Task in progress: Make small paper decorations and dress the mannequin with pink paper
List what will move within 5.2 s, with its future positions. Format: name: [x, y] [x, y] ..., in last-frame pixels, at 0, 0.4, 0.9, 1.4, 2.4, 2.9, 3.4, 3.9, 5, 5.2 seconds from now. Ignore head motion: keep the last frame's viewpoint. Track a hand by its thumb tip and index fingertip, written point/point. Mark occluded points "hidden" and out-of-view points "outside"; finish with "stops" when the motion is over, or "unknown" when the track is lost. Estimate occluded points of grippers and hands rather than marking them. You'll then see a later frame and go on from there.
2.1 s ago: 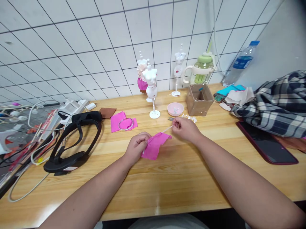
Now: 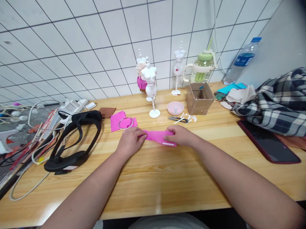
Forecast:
pink paper strip: [158, 137] [155, 138] [156, 139] [157, 139] [158, 139] [154, 136] [157, 137] [158, 136] [157, 127] [157, 127]
left hand: [146, 136]/[147, 136] [147, 138]/[147, 137] [148, 139]/[148, 139] [150, 140]/[147, 139] [152, 139]/[153, 134] [164, 160]/[161, 141] [168, 162]/[165, 142] [169, 164]/[168, 143] [159, 139]/[161, 137] [159, 139]/[158, 136]
right hand: [164, 139]/[167, 138] [164, 141]/[166, 136] [171, 143]/[168, 142] [169, 143]/[170, 144] [168, 142]/[171, 144] [168, 142]/[171, 143] [173, 143]/[176, 143] [175, 145]/[177, 143] [163, 135]/[160, 137] [160, 138]/[155, 136]

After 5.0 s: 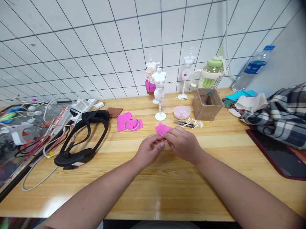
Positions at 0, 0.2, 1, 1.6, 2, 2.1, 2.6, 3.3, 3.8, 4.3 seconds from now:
left hand: [166, 142]/[167, 140] [165, 142]/[164, 139] [164, 142]/[166, 144] [163, 142]/[164, 143] [162, 142]/[163, 143] [162, 142]/[163, 143] [161, 142]/[161, 142] [161, 142]/[161, 144] [162, 143]/[163, 144] [160, 141]/[161, 142]
right hand: [169, 139]/[165, 140] [166, 142]/[161, 139] [165, 142]/[163, 141] [166, 141]/[165, 142] [166, 141]/[165, 142] [165, 141]/[164, 142] [165, 142]/[162, 142] [165, 141]/[163, 142] [165, 141]/[163, 144] [164, 142]/[159, 141]

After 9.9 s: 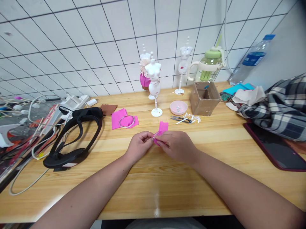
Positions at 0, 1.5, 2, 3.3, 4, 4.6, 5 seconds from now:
pink paper strip: [162, 130] [162, 129] [163, 130] [164, 138] [166, 139] [166, 157] [154, 136]
left hand: [156, 139]/[157, 141] [156, 139]/[158, 140] [157, 140]/[159, 142] [159, 145]/[158, 146] [161, 148]/[160, 149] [159, 148]/[160, 141] [147, 134]/[145, 133]
right hand: [158, 141]/[155, 141] [159, 141]/[156, 141] [159, 140]/[158, 139] [176, 126]/[176, 127] [173, 126]/[170, 124] [168, 141]/[160, 145] [162, 146]/[161, 133]

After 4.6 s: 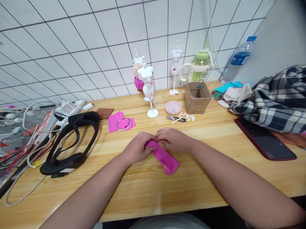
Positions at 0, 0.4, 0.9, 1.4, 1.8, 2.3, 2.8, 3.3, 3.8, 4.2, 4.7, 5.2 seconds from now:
pink paper strip: [163, 156] [150, 136] [150, 136] [150, 136] [150, 135] [150, 135] [150, 136] [150, 135] [152, 131] [155, 133] stops
left hand: [156, 148]/[157, 141] [144, 135]/[142, 134] [149, 139]/[148, 140] [149, 140]/[148, 140] [150, 138]/[148, 140] [151, 138]/[148, 140] [151, 139]/[147, 140] [152, 139]/[146, 140] [151, 140]/[148, 136] [152, 145]/[154, 141] [155, 146]/[157, 145] [152, 142]/[152, 141]
right hand: [164, 140]/[157, 145] [159, 146]/[157, 134] [159, 142]/[159, 138] [161, 139]/[161, 137] [162, 140]/[161, 137] [164, 135]/[164, 137] [166, 134]/[165, 132] [162, 135]/[164, 126] [161, 142]/[159, 138] [162, 149]/[158, 142] [158, 139]/[155, 138] [161, 135]/[157, 131]

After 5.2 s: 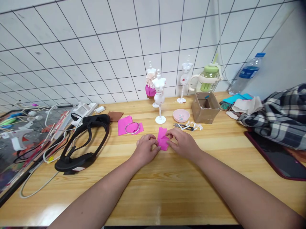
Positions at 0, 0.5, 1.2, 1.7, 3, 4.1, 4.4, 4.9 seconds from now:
pink paper strip: [163, 139] [159, 138] [166, 145] [166, 151] [165, 144] [166, 145] [166, 147] [162, 142]
left hand: [160, 147]/[159, 146] [156, 143]/[154, 144] [159, 149]/[159, 149] [160, 150]/[160, 148] [161, 143]/[163, 144] [168, 150]/[167, 138] [168, 146]/[170, 145] [165, 145]/[166, 144]
right hand: [169, 141]/[166, 137] [169, 142]/[167, 139] [171, 141]/[167, 136] [168, 148]/[163, 140] [168, 143]/[167, 142] [165, 141]/[165, 141] [165, 141]/[164, 136] [164, 145]/[165, 143]

